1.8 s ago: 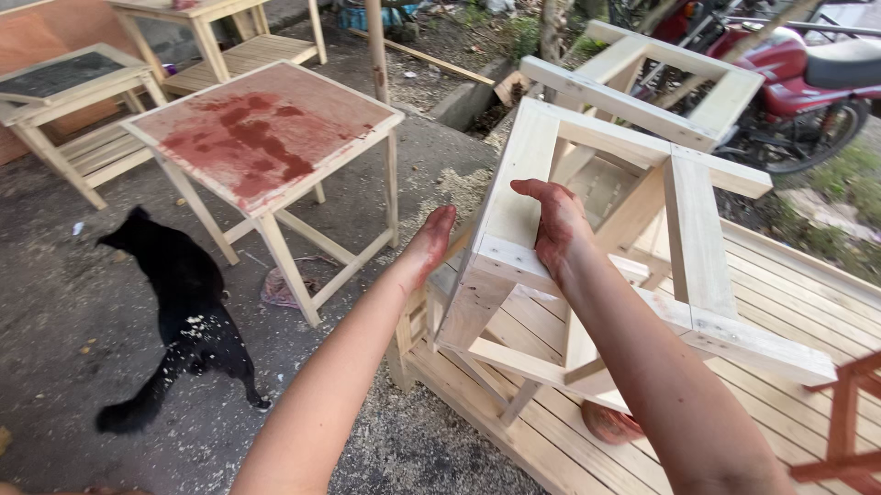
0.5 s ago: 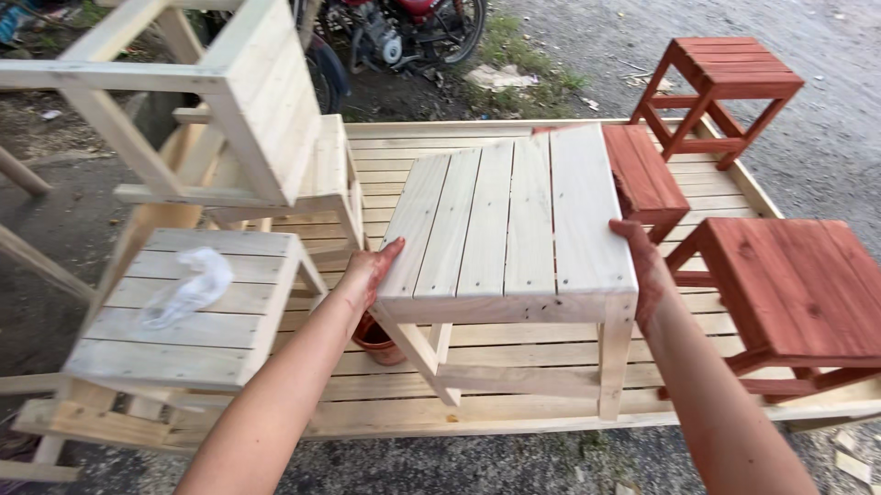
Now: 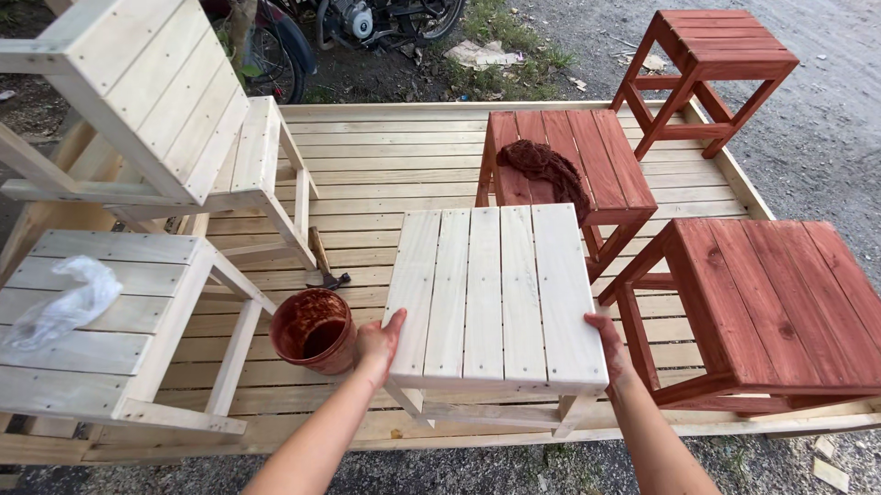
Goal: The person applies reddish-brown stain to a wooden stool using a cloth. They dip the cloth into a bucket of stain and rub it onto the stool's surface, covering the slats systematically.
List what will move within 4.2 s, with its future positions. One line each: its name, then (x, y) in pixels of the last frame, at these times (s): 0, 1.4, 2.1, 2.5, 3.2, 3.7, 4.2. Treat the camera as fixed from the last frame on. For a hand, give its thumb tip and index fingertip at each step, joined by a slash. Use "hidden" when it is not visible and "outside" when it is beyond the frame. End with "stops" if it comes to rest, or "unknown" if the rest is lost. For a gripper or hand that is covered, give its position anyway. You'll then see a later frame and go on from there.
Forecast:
pale slatted wooden stool: (493, 302) (500, 324) stops
red-stained wooden stool: (567, 179) (570, 164) (567, 156) stops
reddish-brown stained cloth: (546, 170) (546, 170) (546, 170) (552, 150) (524, 135) (490, 208) (555, 243)
left hand: (405, 311)/(398, 335) (496, 189)/(492, 208) (513, 170)/(491, 169) (515, 206)/(490, 166) (511, 181)/(480, 177) (477, 189)/(494, 186) (491, 287)/(489, 262)
right hand: (587, 310)/(560, 316) (601, 216)/(596, 226) (573, 199)/(587, 222) (589, 175)/(592, 172) (576, 107)/(552, 99) (530, 207)/(494, 222) (570, 221)/(577, 216)

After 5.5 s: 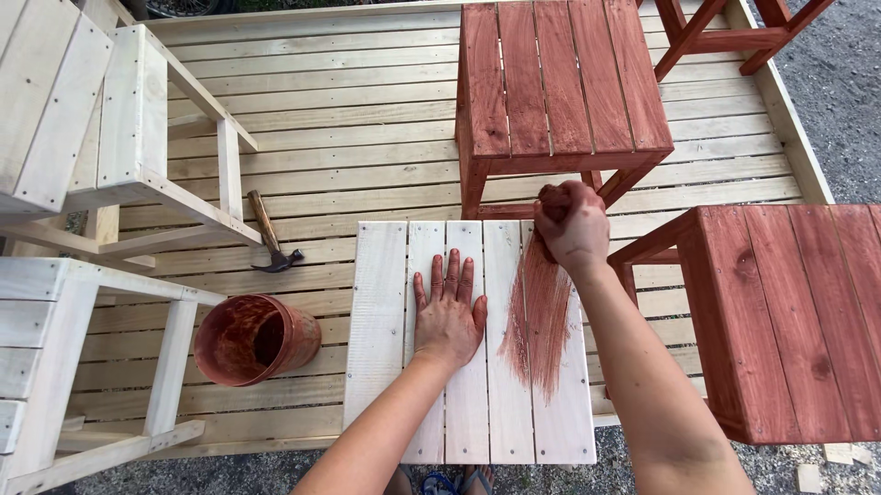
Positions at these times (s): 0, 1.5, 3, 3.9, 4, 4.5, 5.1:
reddish-brown stained cloth: (555, 213) (556, 412) (560, 380) (571, 207) (572, 213) (579, 345) (624, 332)
right hand: (536, 207)/(562, 186) (523, 416)/(530, 391) (525, 386)/(528, 356) (545, 208)/(572, 195) (547, 213)/(569, 200) (562, 347)/(578, 324) (609, 311)/(639, 296)

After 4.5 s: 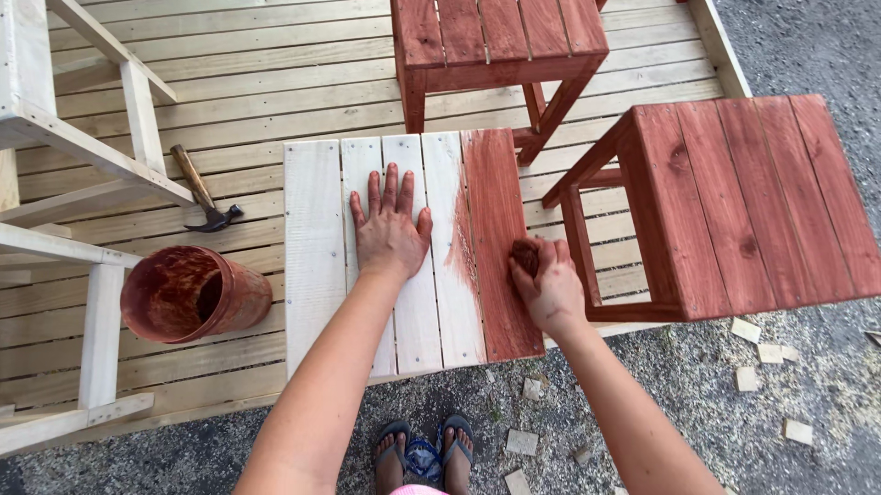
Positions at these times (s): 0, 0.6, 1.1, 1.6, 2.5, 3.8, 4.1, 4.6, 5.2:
reddish-brown stained cloth: (529, 260) (569, 237) (496, 133) (499, 194) (550, 323) (466, 227) (478, 311) (505, 285) (452, 125)
left hand: (427, 210)/(407, 171) (428, 209)/(408, 170) (431, 215)/(410, 175) (432, 212)/(414, 173) (412, 205)/(394, 165) (401, 214)/(385, 174) (398, 209)/(382, 170) (401, 210)/(385, 170) (399, 216)/(383, 176)
right hand: (513, 265)/(528, 241) (555, 220)/(582, 203) (456, 127)/(470, 126) (468, 193)/(480, 187) (531, 306)/(535, 297) (439, 229)/(453, 217) (445, 319)/(453, 305) (488, 267)/(492, 252) (417, 130)/(422, 118)

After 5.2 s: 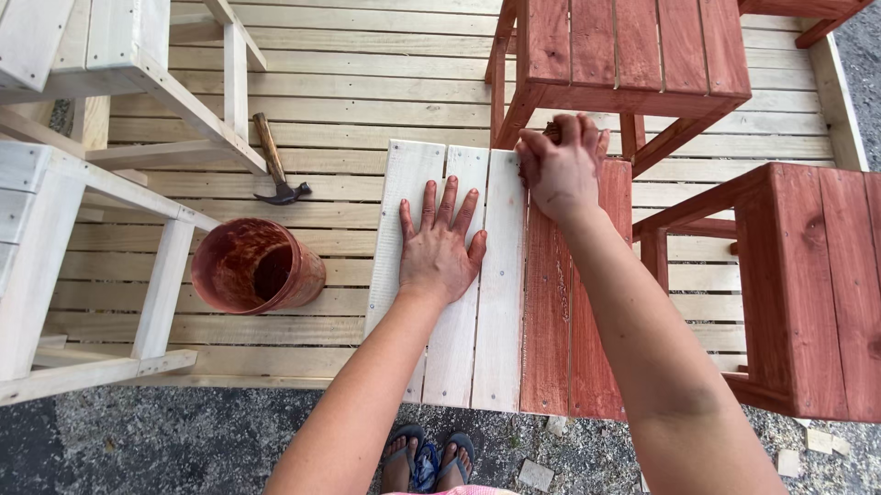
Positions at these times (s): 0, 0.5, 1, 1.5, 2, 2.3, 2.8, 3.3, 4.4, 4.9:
reddish-brown stained cloth: (556, 146) (554, 167) (556, 316) (568, 386) (574, 153) (568, 156) (573, 260) (570, 399) (299, 281) (308, 283)
reddish plastic stain bucket: (257, 267) (257, 267) (257, 267) (257, 267) (257, 267) (257, 267) (257, 267) (257, 267) (273, 258) (299, 291)
left hand: (483, 232)/(472, 187) (480, 230)/(469, 185) (484, 225)/(474, 180) (487, 225)/(477, 181) (485, 234)/(474, 189) (484, 234)/(474, 189) (486, 231)/(476, 185) (487, 225)/(479, 180) (252, 277)/(230, 243) (275, 320)/(249, 280)
right hand: (518, 145)/(524, 132) (524, 169)/(536, 167) (518, 323)/(528, 308) (542, 367)/(541, 355) (545, 128)/(565, 121) (543, 141)/(562, 143) (542, 253)/(566, 251) (540, 380)/(562, 389) (294, 270)/(310, 239) (321, 307)/(305, 275)

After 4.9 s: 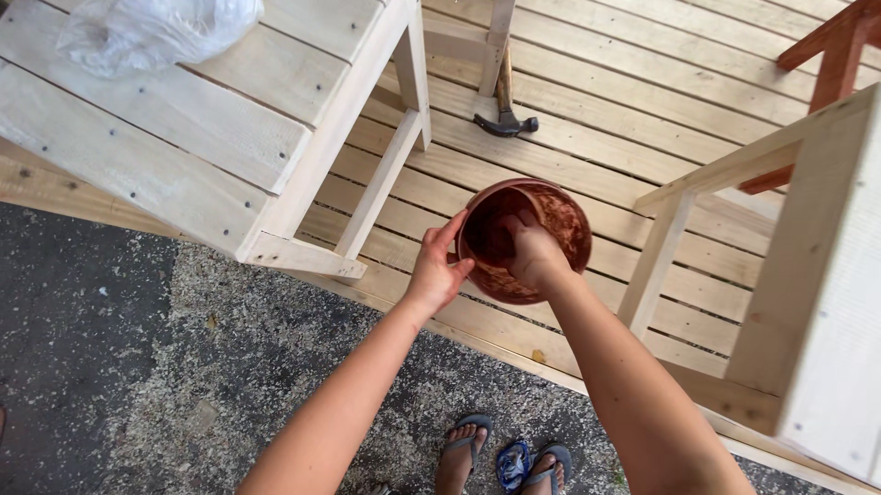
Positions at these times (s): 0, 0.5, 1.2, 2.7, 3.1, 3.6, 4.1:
reddish-brown stained cloth: (504, 234) (500, 250) (511, 254) (521, 257) (513, 247) (502, 212) (499, 208)
reddish plastic stain bucket: (523, 241) (530, 257) (540, 249) (550, 262) (547, 249) (506, 195) (513, 204)
left hand: (469, 263)/(463, 208) (485, 297)/(472, 239) (496, 280)/(487, 222) (502, 282)/(516, 231) (497, 262)/(499, 208) (465, 220)/(443, 177) (471, 236)/(455, 188)
right hand: (511, 265)/(501, 223) (490, 254)/(483, 236) (497, 270)/(492, 245) (495, 244)/(506, 235) (502, 272)/(492, 223) (512, 214)/(496, 181) (511, 198)/(510, 189)

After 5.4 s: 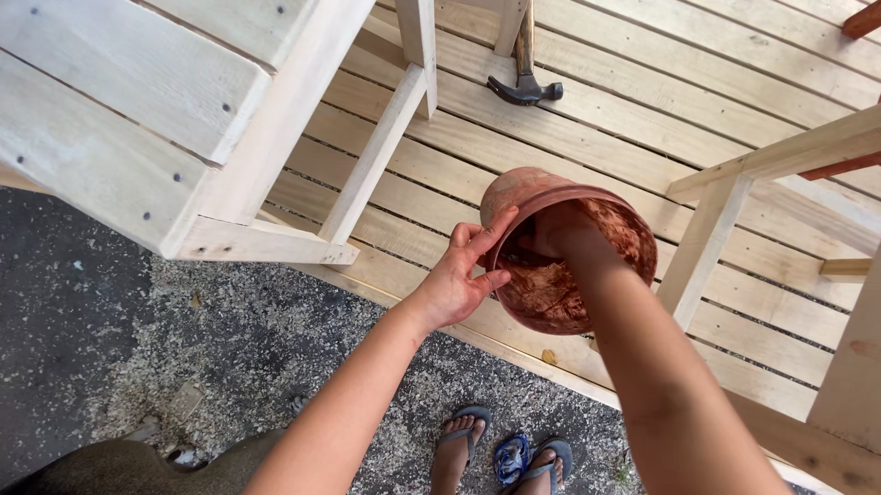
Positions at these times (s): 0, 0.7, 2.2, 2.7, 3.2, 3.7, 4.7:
reddish-brown stained cloth: (537, 239) (522, 203) (532, 170) (536, 167) (524, 170) (526, 158) (519, 199)
reddish plastic stain bucket: (567, 252) (545, 202) (525, 178) stops
left hand: (509, 282)/(516, 211) (488, 226)/(476, 162) (523, 139)/(557, 134) (505, 123)/(521, 143) (519, 104)/(552, 115) (521, 121)/(517, 122) (523, 180)/(517, 179)
right hand: (515, 239)/(524, 214) (536, 216)/(524, 180) (569, 118)/(536, 118) (531, 122)/(555, 110) (509, 139)/(513, 143) (545, 115)/(542, 113) (510, 169)/(486, 175)

